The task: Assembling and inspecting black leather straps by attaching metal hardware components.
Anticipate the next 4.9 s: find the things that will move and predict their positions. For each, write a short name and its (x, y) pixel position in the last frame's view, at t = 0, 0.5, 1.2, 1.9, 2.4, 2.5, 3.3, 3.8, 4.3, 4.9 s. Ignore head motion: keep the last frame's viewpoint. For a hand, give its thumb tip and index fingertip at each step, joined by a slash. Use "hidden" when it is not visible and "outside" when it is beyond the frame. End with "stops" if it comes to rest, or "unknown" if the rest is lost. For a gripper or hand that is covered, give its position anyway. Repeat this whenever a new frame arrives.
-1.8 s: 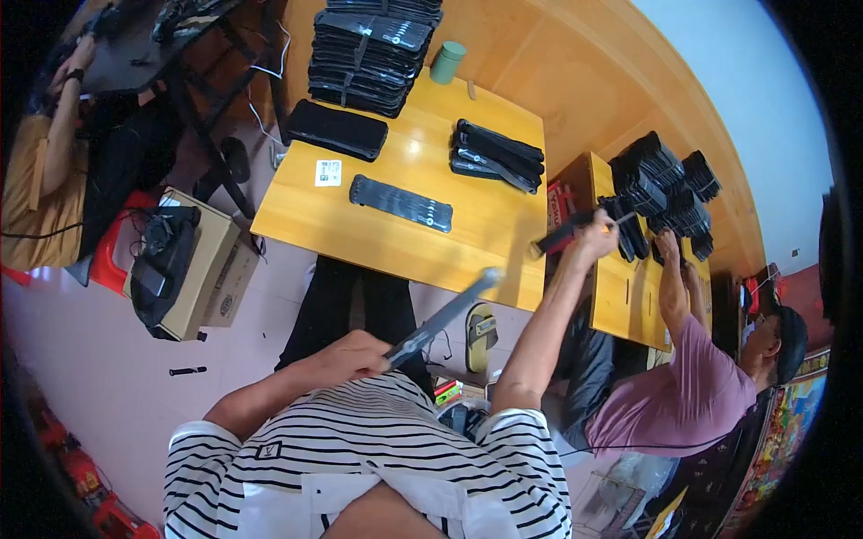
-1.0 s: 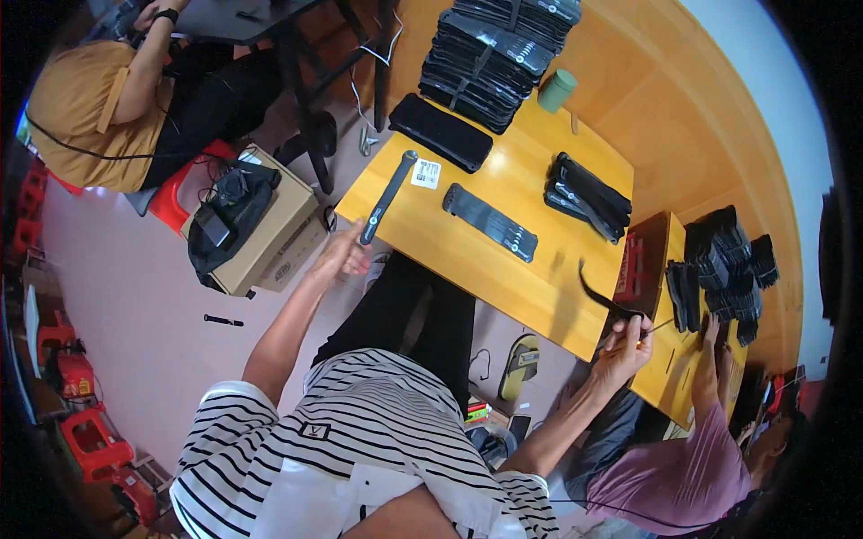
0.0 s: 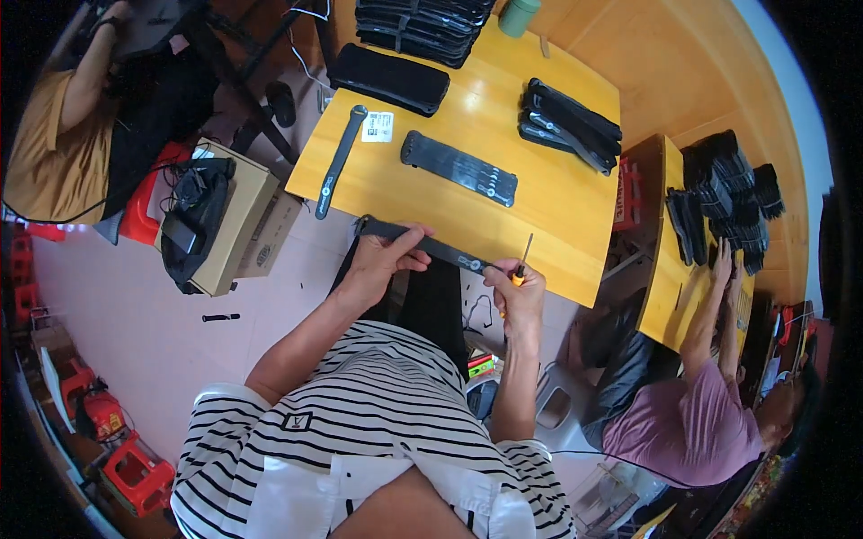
yellow-handled screwdriver: (520, 267) (533, 214) (529, 208) (530, 204) (530, 205) (529, 204) (527, 199) (527, 198) (510, 148) (546, 170)
black strap with white logo: (431, 248) (450, 189) (454, 181) (455, 182) (456, 183) (456, 182) (453, 180) (452, 181) (466, 186) (454, 183)
left hand: (415, 228)/(424, 226) (398, 163)/(400, 160) (405, 158)/(401, 154) (404, 159)/(400, 155) (405, 159)/(399, 156) (404, 159)/(398, 156) (403, 160)/(392, 154) (390, 151)/(387, 145) (453, 173)/(443, 131) (391, 164)/(375, 130)
right hand: (486, 271)/(492, 263) (505, 213)/(507, 216) (508, 206)/(511, 208) (509, 206)/(511, 207) (510, 204)/(512, 206) (510, 205)/(512, 207) (510, 204)/(513, 205) (516, 202)/(515, 205) (516, 163)/(517, 163) (533, 177)/(544, 166)

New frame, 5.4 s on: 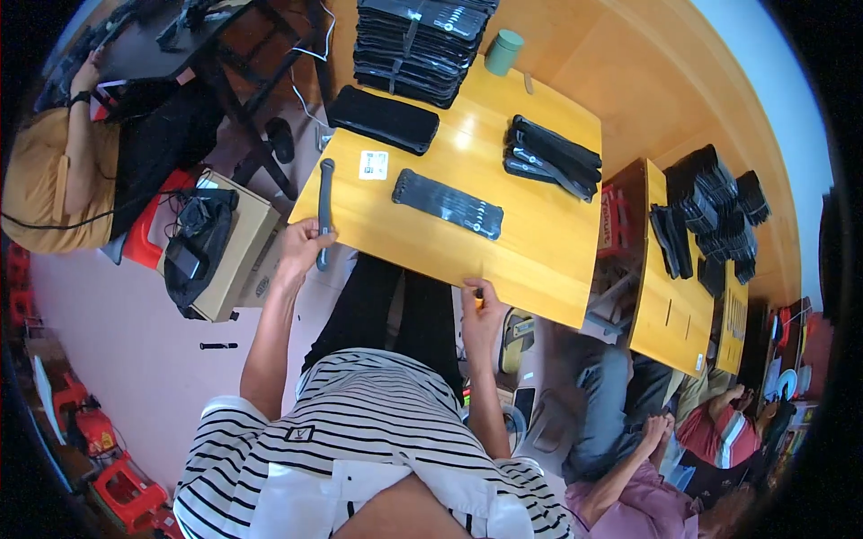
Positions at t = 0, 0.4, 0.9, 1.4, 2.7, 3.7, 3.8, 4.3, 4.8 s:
yellow-handled screwdriver: (479, 292) (412, 298) (428, 302) (401, 284) (405, 261) (406, 270) (410, 280) (412, 287) (413, 295)
layered black straps with white logo: (325, 210) (365, 228) (344, 224) (327, 215) (323, 243) (341, 236) (339, 232) (347, 213) (360, 222)
left hand: (333, 237)/(326, 230) (390, 263)/(390, 253) (378, 244)/(387, 237) (376, 244)/(379, 232) (394, 246)/(389, 241) (401, 252)/(398, 252) (399, 256)/(396, 257) (389, 265)/(389, 267) (410, 282)/(387, 289)
right hand: (464, 287)/(467, 282) (395, 294)/(400, 284) (431, 285)/(420, 261) (410, 298)/(402, 260) (416, 296)/(411, 255) (423, 288)/(415, 255) (417, 291)/(414, 259) (419, 301)/(400, 273) (417, 301)/(408, 273)

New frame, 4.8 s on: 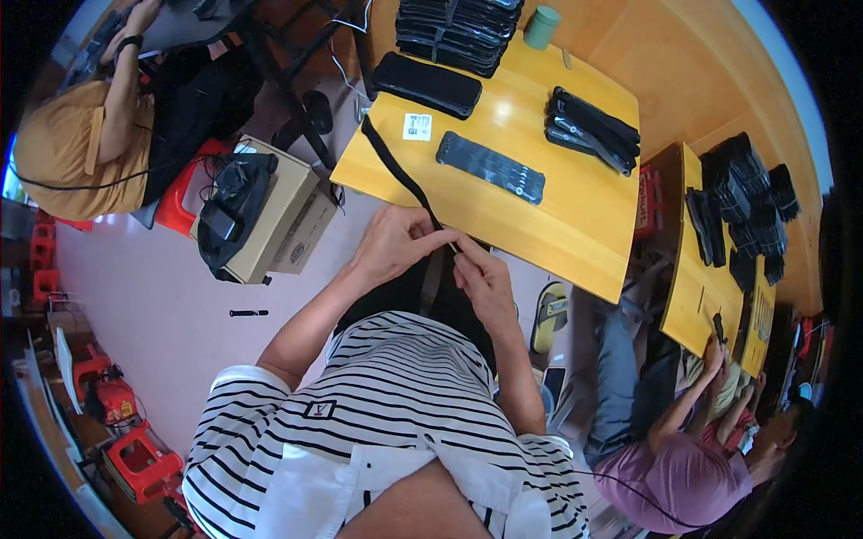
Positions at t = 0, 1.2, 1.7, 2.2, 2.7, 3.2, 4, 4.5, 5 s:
yellow-handled screwdriver: (454, 251) (471, 243) (478, 254) (550, 292) (655, 319) (581, 261) hidden hidden (551, 240)
black strap with white logo: hidden hidden hidden (465, 247) (296, 196) (354, 180) (462, 245) (444, 237) (481, 202)
layered black straps with white logo: (403, 175) (441, 180) (471, 220) (529, 253) (623, 262) (598, 228) stops
left hand: (453, 235)/(428, 244) (449, 236)/(439, 252) (469, 253)/(451, 269) (439, 230)/(414, 245) (242, 186)/(237, 209) (293, 189)/(296, 211) (428, 253)/(441, 233) (417, 206)/(424, 200) (433, 179)/(438, 173)
right hand: (458, 257)/(450, 228) (467, 260)/(461, 230) (468, 265)/(470, 275) (572, 255)/(568, 275) (677, 300)/(671, 311) (585, 265)/(593, 266) (456, 260)/(449, 268) (481, 267)/(476, 273) (539, 221)/(534, 225)

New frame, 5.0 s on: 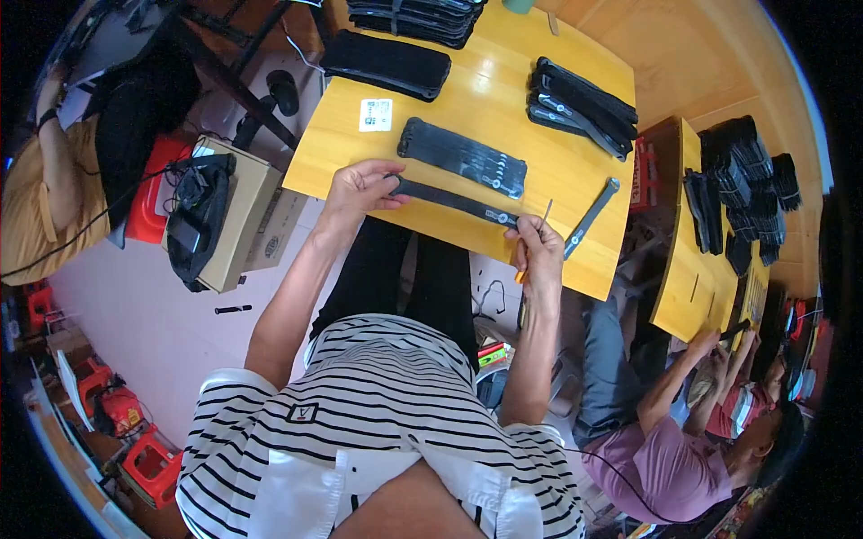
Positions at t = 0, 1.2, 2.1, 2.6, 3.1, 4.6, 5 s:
yellow-handled screwdriver: (534, 240) (541, 199) (540, 197) (537, 196) (542, 191) (461, 257) (450, 265)
black strap with white logo: (453, 201) (458, 175) (459, 176) (458, 178) (460, 175) (452, 190) (452, 190)
layered black straps with white logo: (592, 216) (592, 216) (592, 216) (592, 216) (592, 216) (370, 165) (368, 163)
left hand: (397, 179)/(403, 169) (404, 148)/(401, 147) (404, 148)/(399, 147) (403, 149)/(397, 148) (404, 148)/(396, 147) (393, 211)/(406, 218) (392, 225)/(410, 221)
right hand: (521, 219)/(515, 223) (518, 197)/(521, 200) (518, 196)/(523, 199) (515, 196)/(522, 202) (517, 194)/(524, 199) (425, 254)/(433, 246) (417, 250)/(415, 242)

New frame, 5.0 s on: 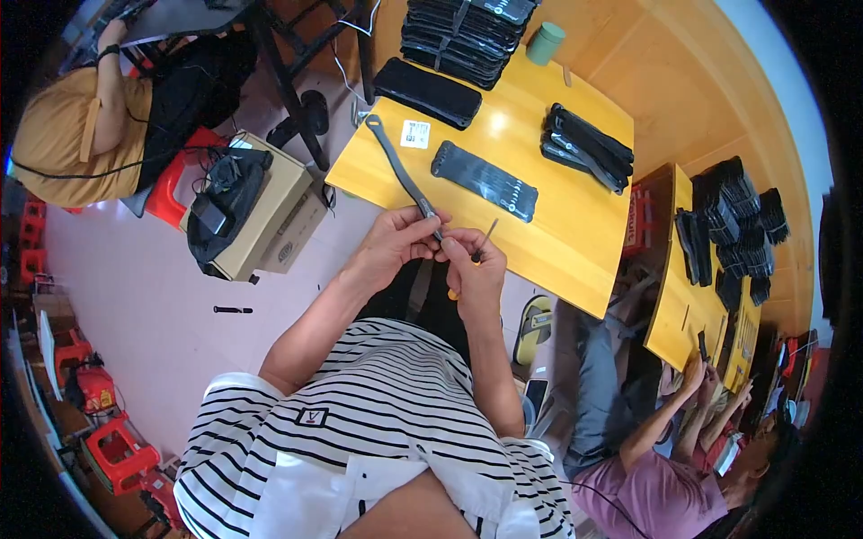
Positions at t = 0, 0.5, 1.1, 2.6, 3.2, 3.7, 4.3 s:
yellow-handled screwdriver: (475, 257) (442, 236) (429, 235) (413, 231) hidden hidden (417, 228)
layered black straps with white logo: (402, 175) (367, 164) (365, 162) (397, 157) (404, 152) (405, 156) (380, 170)
left hand: (431, 216)/(444, 217) (406, 191)/(417, 198) (401, 191)/(409, 194) (407, 225)/(405, 225) (402, 223)/(403, 227) (398, 223)/(400, 227) (410, 208)/(417, 210)
right hand: (448, 241)/(446, 235) (447, 245)/(439, 222) (434, 246)/(424, 217) (427, 245)/(418, 219) (424, 251)/(414, 219) (418, 249)/(411, 225) (429, 249)/(422, 222)

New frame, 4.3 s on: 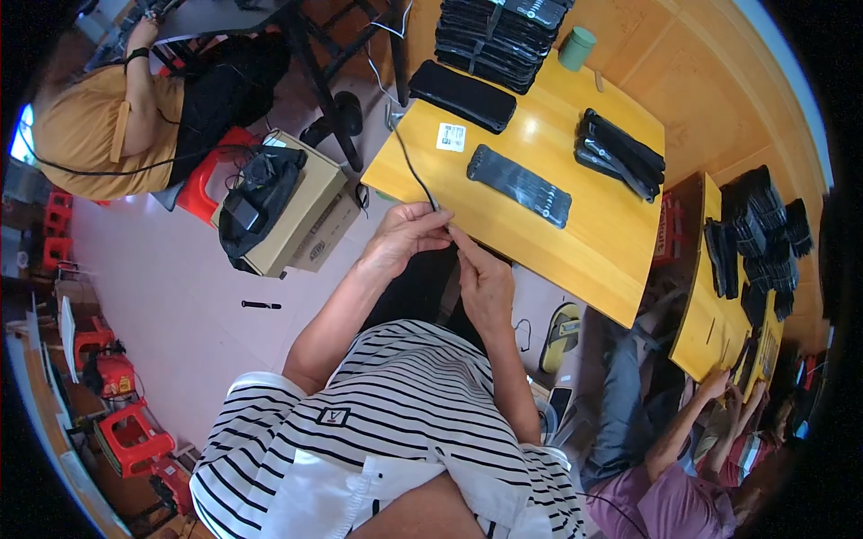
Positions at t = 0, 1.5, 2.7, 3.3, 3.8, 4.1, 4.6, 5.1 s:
yellow-handled screwdriver: (452, 232) (471, 240) (472, 240) (483, 253) (474, 266) (462, 256) stops
layered black straps with white logo: (414, 172) (386, 198) (395, 194) (425, 172) (419, 180) (423, 193) (435, 201) (448, 207)
left hand: (445, 211)/(452, 214) (460, 217)/(460, 208) (464, 224)/(461, 219) (449, 244)/(449, 237) (447, 246)/(444, 241) (452, 237)/(451, 234) (460, 246)/(443, 254) (450, 248)/(440, 255)
right hand: (463, 253)/(457, 226) (479, 254)/(482, 238) (476, 253)/(474, 237) (478, 266)/(472, 249) (468, 271)/(464, 256) (471, 268)/(463, 238) (469, 264)/(462, 240) (469, 265)/(457, 246)

